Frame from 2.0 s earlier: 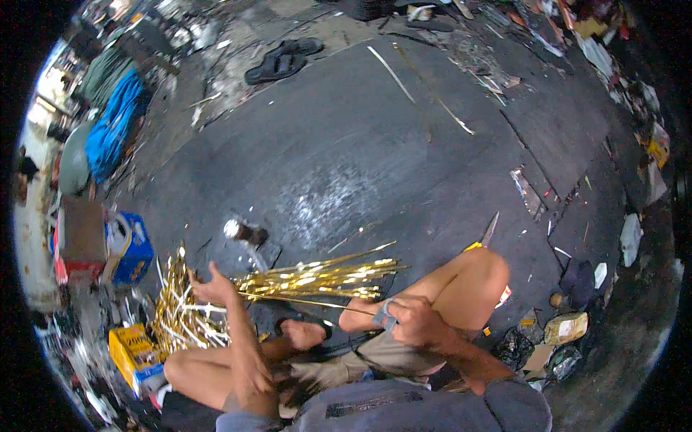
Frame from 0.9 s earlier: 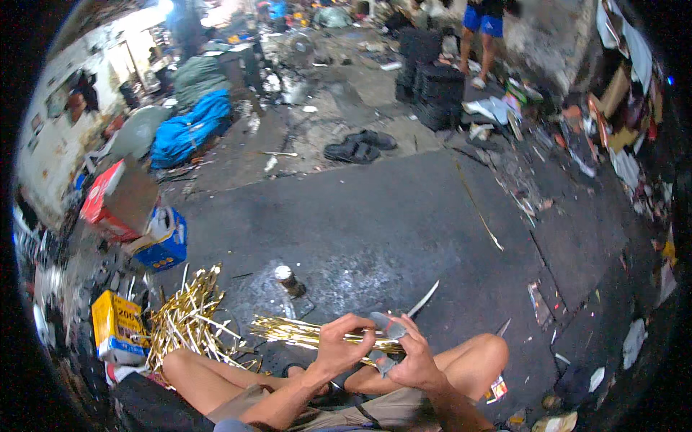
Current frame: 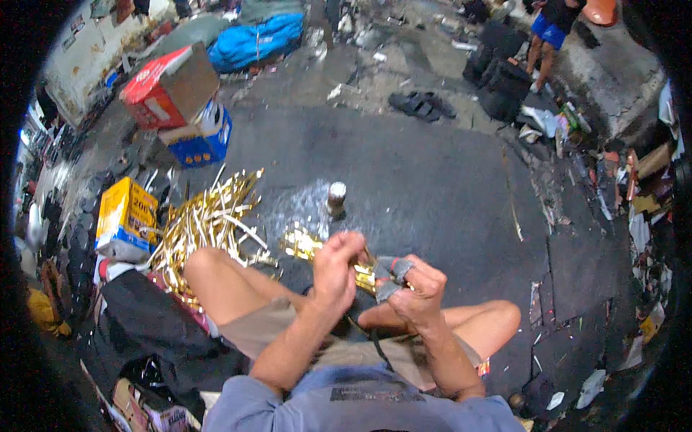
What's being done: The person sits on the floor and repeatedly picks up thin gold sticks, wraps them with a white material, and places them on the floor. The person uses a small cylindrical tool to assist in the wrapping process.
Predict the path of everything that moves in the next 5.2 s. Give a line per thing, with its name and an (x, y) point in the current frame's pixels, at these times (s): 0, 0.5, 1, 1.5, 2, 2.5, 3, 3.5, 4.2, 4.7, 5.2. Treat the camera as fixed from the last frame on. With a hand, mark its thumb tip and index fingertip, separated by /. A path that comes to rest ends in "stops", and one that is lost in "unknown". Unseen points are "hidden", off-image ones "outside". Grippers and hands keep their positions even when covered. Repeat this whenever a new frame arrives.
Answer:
thin gold strip with white backing: (374, 262) (358, 275) (359, 271) hidden hidden hidden hidden hidden hidden hidden hidden
thin gold strip with white backing: (511, 199) (511, 199) (511, 199) (511, 199) (517, 195) (508, 195) (447, 193) (391, 254) (354, 258) (330, 254) (336, 267)
left hand: (361, 238)/(359, 238) (282, 206)/(281, 209) (283, 240)/(276, 249) (350, 242)/(350, 231) (455, 241)/(458, 236) (507, 241)/(519, 237) (462, 220)/(461, 216) (393, 246)/(388, 242) (342, 246)/(345, 243) (278, 196)/(280, 199) (264, 198)/(262, 204)
right hand: (378, 292)/(391, 283) (417, 336)/(418, 328) (498, 274)/(504, 274) (513, 241)/(526, 229) (513, 249)/(523, 240) (489, 278)/(506, 281) (502, 261)/(509, 259) (403, 266)/(403, 249) (351, 264)/(368, 254) (368, 304)/(373, 289) (428, 339)/(432, 333)

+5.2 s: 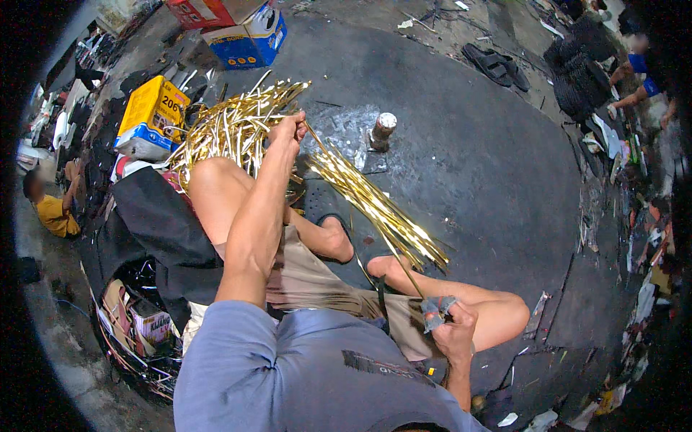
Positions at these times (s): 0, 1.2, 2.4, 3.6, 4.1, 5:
bundle of straight gold strips: (376, 208) (373, 211) (115, 262) hidden hidden hidden
left hand: (303, 111)/(299, 117) (380, 221)/(373, 232) (140, 226)/(130, 219) (228, 177)/(222, 167) (392, 264)/(399, 252) (437, 287)/(449, 287)
right hand: (432, 312)/(438, 307) (393, 240)/(406, 222) (350, 217)/(342, 204) (370, 225)/(372, 200) (414, 254)/(419, 238) (433, 332)/(462, 304)

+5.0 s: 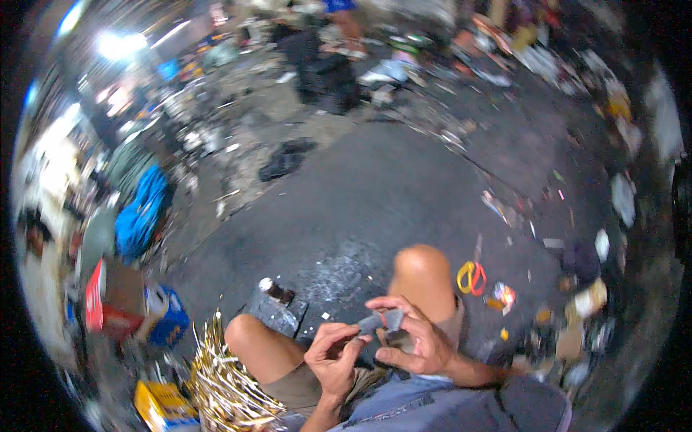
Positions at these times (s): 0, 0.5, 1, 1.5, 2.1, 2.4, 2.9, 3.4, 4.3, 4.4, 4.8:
left hand: (358, 336)/(358, 330) (363, 330)/(369, 326) (426, 336)/(441, 321) (290, 295)/(278, 281) (265, 310)/(245, 297) (257, 325)/(238, 313) (302, 357)/(287, 341) (209, 409)/(182, 379) (264, 375)/(242, 356) (253, 368)/(241, 360) (207, 367)/(210, 367)
right hand: (377, 359)/(374, 328) (404, 389)/(405, 354) (430, 363)/(429, 318) (518, 307)/(524, 308) (548, 305)/(559, 305) (494, 284)/(489, 291) (419, 249)/(398, 256) (424, 280)/(390, 247) (357, 232)/(353, 222) (364, 230)/(361, 222) (308, 276)/(299, 262)

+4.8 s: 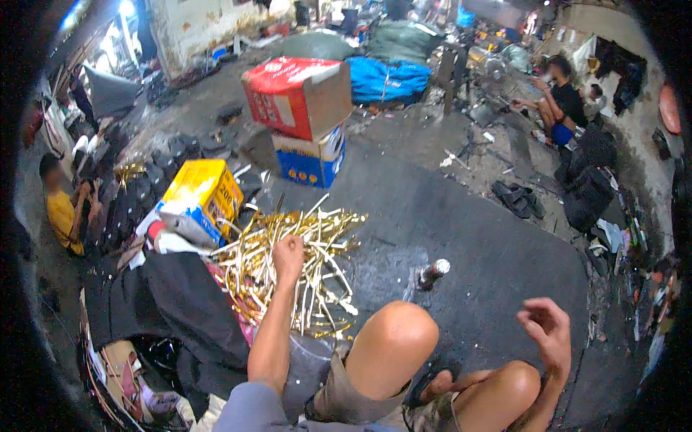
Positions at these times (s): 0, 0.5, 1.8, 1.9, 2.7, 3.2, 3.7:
thin gold strip: (294, 259) (367, 299) (371, 296) (378, 293) (379, 291) (386, 280) (377, 288)
metal cylindrical tool: (434, 273) (434, 273) (434, 267) (446, 262) (453, 261) (428, 267) (432, 266)
left hand: (300, 239)/(299, 241) (339, 274)/(333, 278) (387, 286)/(389, 283) (393, 285)/(397, 280) (407, 280)/(405, 281) (426, 283)/(429, 259) (428, 279)/(430, 265)
right hand: (526, 325)/(526, 307) (387, 293)/(377, 306) (423, 279)/(434, 270) (439, 270)/(450, 266) (442, 271)/(457, 266) (422, 286)/(432, 270) (428, 283)/(433, 279)

